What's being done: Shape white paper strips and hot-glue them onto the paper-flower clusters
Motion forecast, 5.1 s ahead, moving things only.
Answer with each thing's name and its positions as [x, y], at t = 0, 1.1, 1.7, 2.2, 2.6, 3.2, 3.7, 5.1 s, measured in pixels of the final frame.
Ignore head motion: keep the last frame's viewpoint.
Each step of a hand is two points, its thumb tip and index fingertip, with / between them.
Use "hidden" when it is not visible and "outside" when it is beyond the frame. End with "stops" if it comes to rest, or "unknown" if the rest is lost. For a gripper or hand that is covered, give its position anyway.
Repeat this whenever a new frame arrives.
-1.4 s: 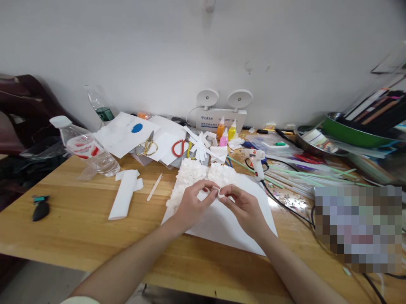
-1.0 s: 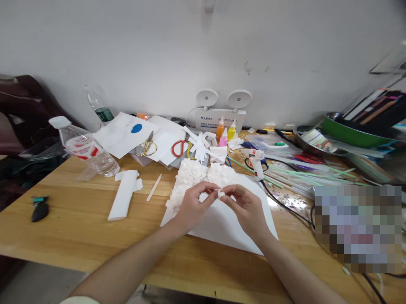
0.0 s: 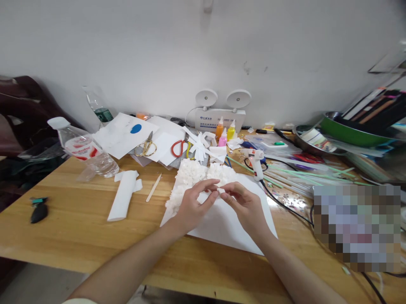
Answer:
white hot glue gun: [256, 162] [256, 162] [256, 160] [273, 154] [264, 175] [250, 188] stops
small folded white paper strip: [220, 191] [221, 191] [212, 185] [209, 182] [205, 178] stops
left hand: [218, 193]/[219, 182] [221, 195]/[220, 188] [214, 187]/[212, 185] [209, 183]/[207, 180] [205, 180]/[203, 177] stops
right hand: [222, 193]/[222, 191] [224, 195]/[224, 196] [254, 167]/[258, 166] [259, 158]/[260, 166] [251, 185]/[247, 190] [240, 201]/[242, 209] [241, 203]/[244, 211] [241, 203]/[243, 208]

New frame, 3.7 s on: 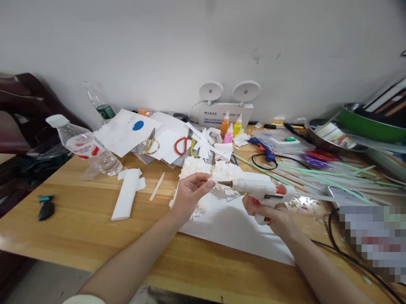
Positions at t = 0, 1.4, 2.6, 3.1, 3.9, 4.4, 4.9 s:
white hot glue gun: [260, 188] [260, 188] [260, 187] [258, 186] [266, 154] [268, 158] [268, 158]
small folded white paper strip: [214, 180] [213, 179] [213, 179] [211, 177] [204, 171] hidden hidden
left hand: [213, 183]/[211, 179] [211, 182]/[209, 177] [212, 182]/[209, 177] [209, 180]/[207, 175] [202, 175]/[201, 172] [199, 193]/[203, 194] [185, 201]/[191, 206]
right hand: [249, 204]/[252, 213] [249, 205]/[252, 210] [249, 205]/[249, 208] [247, 198]/[247, 202] [255, 156]/[261, 158] [289, 175]/[309, 165] [290, 175]/[300, 163]

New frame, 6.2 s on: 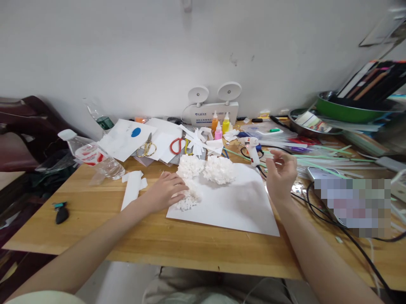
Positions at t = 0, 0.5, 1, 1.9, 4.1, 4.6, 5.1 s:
left hand: [185, 195]/[187, 192] [187, 194]/[188, 195] [185, 195]/[184, 196] [185, 194]/[184, 194] [209, 238]/[207, 243] [203, 236]/[210, 239] [200, 233]/[209, 235]

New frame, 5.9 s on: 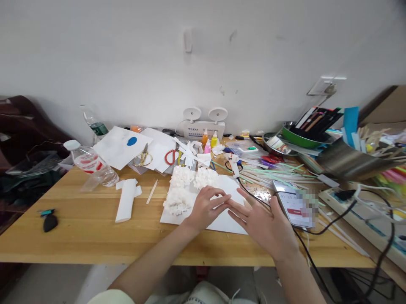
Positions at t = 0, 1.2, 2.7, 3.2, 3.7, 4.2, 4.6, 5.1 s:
left hand: [228, 204]/[233, 197] [140, 177]/[138, 184] [154, 181]/[152, 186] [133, 169]/[133, 172] [160, 184]/[160, 185] [151, 164]/[151, 164] [107, 134]/[110, 132] [93, 132]/[105, 124]
right hand: [271, 194]/[236, 188] [256, 216]/[240, 213] [257, 224]/[244, 220] [255, 223]/[246, 218] [257, 221]/[248, 216] stops

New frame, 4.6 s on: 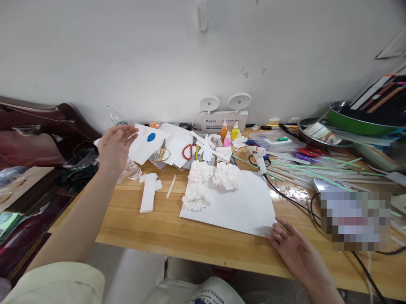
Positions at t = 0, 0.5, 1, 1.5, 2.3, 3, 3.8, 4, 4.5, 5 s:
left hand: [125, 131]/[127, 129] [112, 129]/[122, 121] [165, 198]/[165, 194] [176, 167]/[176, 176] [183, 174]/[180, 182] [189, 179]/[214, 181] [204, 189]/[227, 192] [205, 192]/[219, 190] [218, 217]/[220, 194] [221, 206]/[229, 207]
right hand: [290, 225]/[278, 218] [291, 225]/[279, 219] [292, 225]/[279, 218] [292, 225]/[281, 220] [292, 225]/[281, 219] [243, 211]/[238, 205] [234, 200]/[231, 200] [235, 199]/[233, 201] [230, 204]/[230, 208] [237, 205]/[228, 211]

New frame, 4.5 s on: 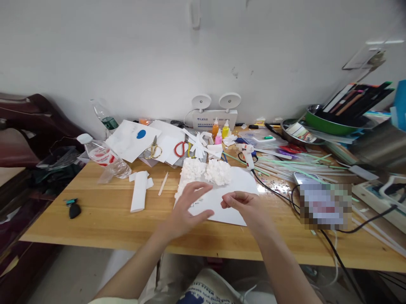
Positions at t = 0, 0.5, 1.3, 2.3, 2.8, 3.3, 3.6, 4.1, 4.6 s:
short white paper strip: hidden hidden hidden hidden hidden [199, 166] [171, 195] [176, 207] [201, 188]
left hand: [211, 210]/[213, 187] [214, 200]/[221, 200] [170, 169]/[170, 169] [201, 152]/[201, 152] [209, 148]/[209, 144] [195, 169]/[195, 172] [170, 199]/[171, 199] [174, 211]/[174, 212] [198, 189]/[197, 194]
right hand: [223, 197]/[222, 201] [229, 198]/[220, 204] [257, 212]/[256, 211] [258, 212]/[254, 211] [259, 211]/[254, 210] [243, 216]/[242, 204] [241, 214]/[240, 200] [242, 213]/[240, 200] [229, 198]/[225, 185]

